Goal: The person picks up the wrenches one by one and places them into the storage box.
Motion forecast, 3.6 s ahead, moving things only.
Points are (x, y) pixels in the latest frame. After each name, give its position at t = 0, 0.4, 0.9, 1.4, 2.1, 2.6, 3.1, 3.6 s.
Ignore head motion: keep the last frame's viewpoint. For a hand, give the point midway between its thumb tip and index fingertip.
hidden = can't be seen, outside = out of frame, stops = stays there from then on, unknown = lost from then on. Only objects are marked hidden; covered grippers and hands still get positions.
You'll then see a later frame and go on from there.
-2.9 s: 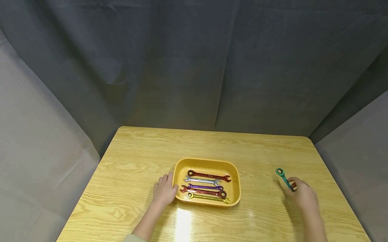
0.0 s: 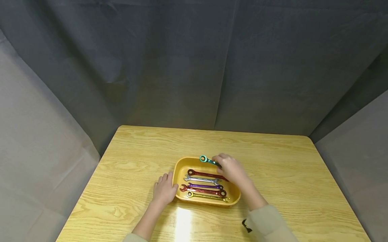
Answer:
green ratchet wrench: (216, 164) (211, 164) (209, 168) (208, 172) stops
right hand: (220, 163) (214, 163) (212, 166) (211, 169) stops

